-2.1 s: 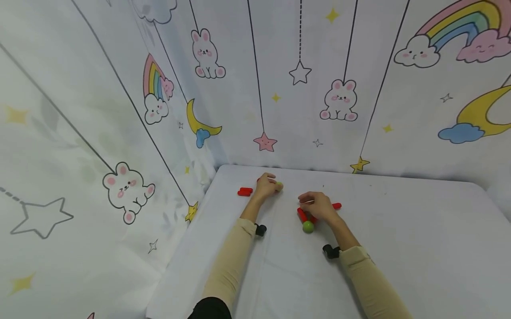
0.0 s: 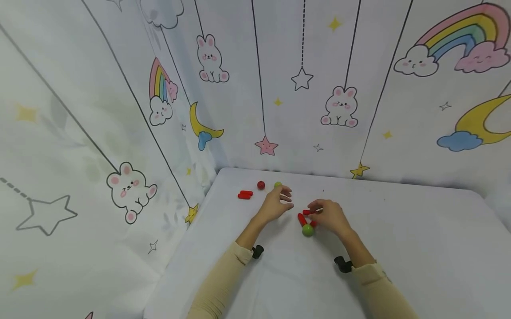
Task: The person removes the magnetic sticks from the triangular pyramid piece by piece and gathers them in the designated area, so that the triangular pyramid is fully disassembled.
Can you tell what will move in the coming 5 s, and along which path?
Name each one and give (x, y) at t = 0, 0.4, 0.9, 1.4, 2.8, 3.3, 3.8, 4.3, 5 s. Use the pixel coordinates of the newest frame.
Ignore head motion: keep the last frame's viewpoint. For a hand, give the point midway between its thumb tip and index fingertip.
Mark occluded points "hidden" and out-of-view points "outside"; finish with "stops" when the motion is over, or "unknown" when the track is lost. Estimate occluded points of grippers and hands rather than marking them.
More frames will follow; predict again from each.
red magnetic stick: (302, 220) (302, 220) (301, 221) (298, 223) (294, 220) (292, 221) (277, 206) (258, 203) (243, 200)
left hand: (294, 198) (300, 210) (301, 211) (300, 211) (288, 206) (287, 206) (272, 196) (254, 197) (239, 193)
right hand: (311, 212) (306, 220) (304, 223) (301, 223) stops

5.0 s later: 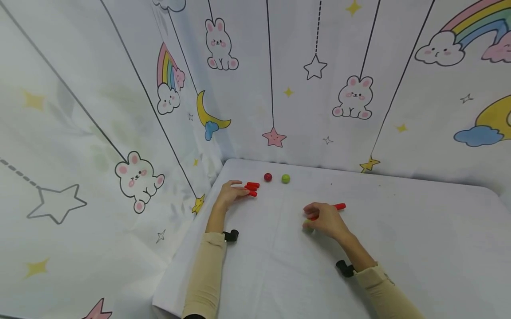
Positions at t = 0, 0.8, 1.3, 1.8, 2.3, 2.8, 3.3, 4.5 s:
green magnetic ball: (307, 226) (307, 225) (307, 226) (306, 225) (306, 225) (301, 224) (301, 221) (298, 205)
red magnetic stick: (339, 206) (339, 207) (341, 206) (343, 209) (344, 212) (345, 217) (346, 220) (353, 224)
left hand: (246, 186) (246, 186) (245, 186) (247, 180) (279, 188) (305, 205) (305, 214) (301, 201)

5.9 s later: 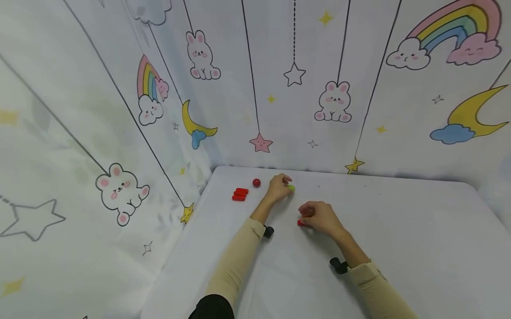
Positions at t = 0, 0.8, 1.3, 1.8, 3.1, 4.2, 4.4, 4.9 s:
green magnetic ball: hidden (318, 224) (318, 224) (318, 224) (316, 222) (308, 221) stops
red magnetic stick: hidden (308, 214) (308, 214) (308, 214) (306, 213) (298, 213) stops
left hand: (293, 186) (294, 179) (293, 178) (293, 179) (291, 202) (295, 213) stops
right hand: (302, 216) (313, 213) (314, 217) (315, 217) (313, 218) (307, 217) stops

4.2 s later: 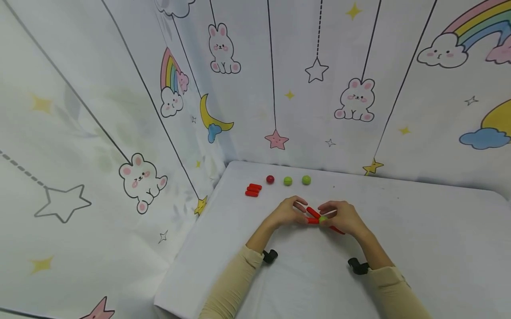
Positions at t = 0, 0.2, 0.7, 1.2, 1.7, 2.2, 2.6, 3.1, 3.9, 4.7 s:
red magnetic stick: (312, 221) (312, 221) (310, 221) (308, 222) (306, 221) (286, 204) (268, 198) (254, 196) stops
left hand: (310, 213) (310, 213) (306, 211) (306, 212) (302, 211) (284, 196) (265, 193) (249, 191) (246, 192) (248, 183)

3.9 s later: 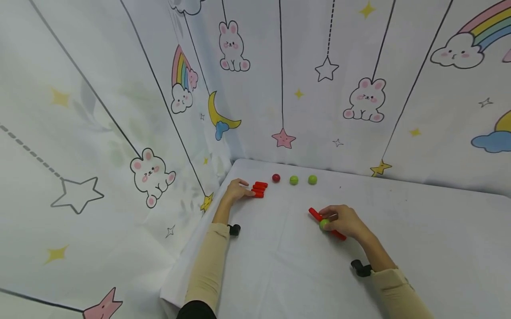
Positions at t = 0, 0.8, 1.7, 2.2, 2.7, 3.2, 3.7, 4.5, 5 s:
left hand: (252, 190) (254, 182) (309, 207) (311, 207) (311, 209) (312, 210) (310, 210) (308, 208) (306, 205)

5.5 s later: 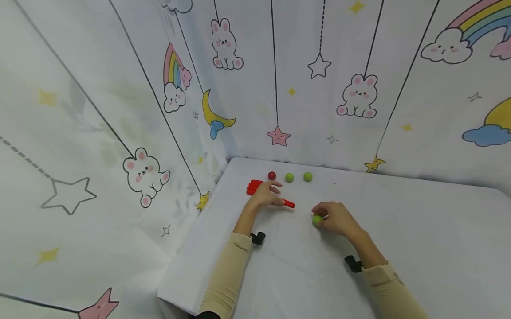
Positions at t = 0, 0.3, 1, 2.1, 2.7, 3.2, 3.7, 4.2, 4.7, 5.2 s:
red magnetic stick: (288, 204) (282, 200) (256, 196) (252, 197) stops
red magnetic stick: hidden hidden hidden (319, 235) (308, 225) (309, 224) (305, 222) (306, 221) stops
left hand: (284, 195) (277, 192) (250, 188) (246, 189) (247, 185) (279, 193) (297, 203) (306, 212) stops

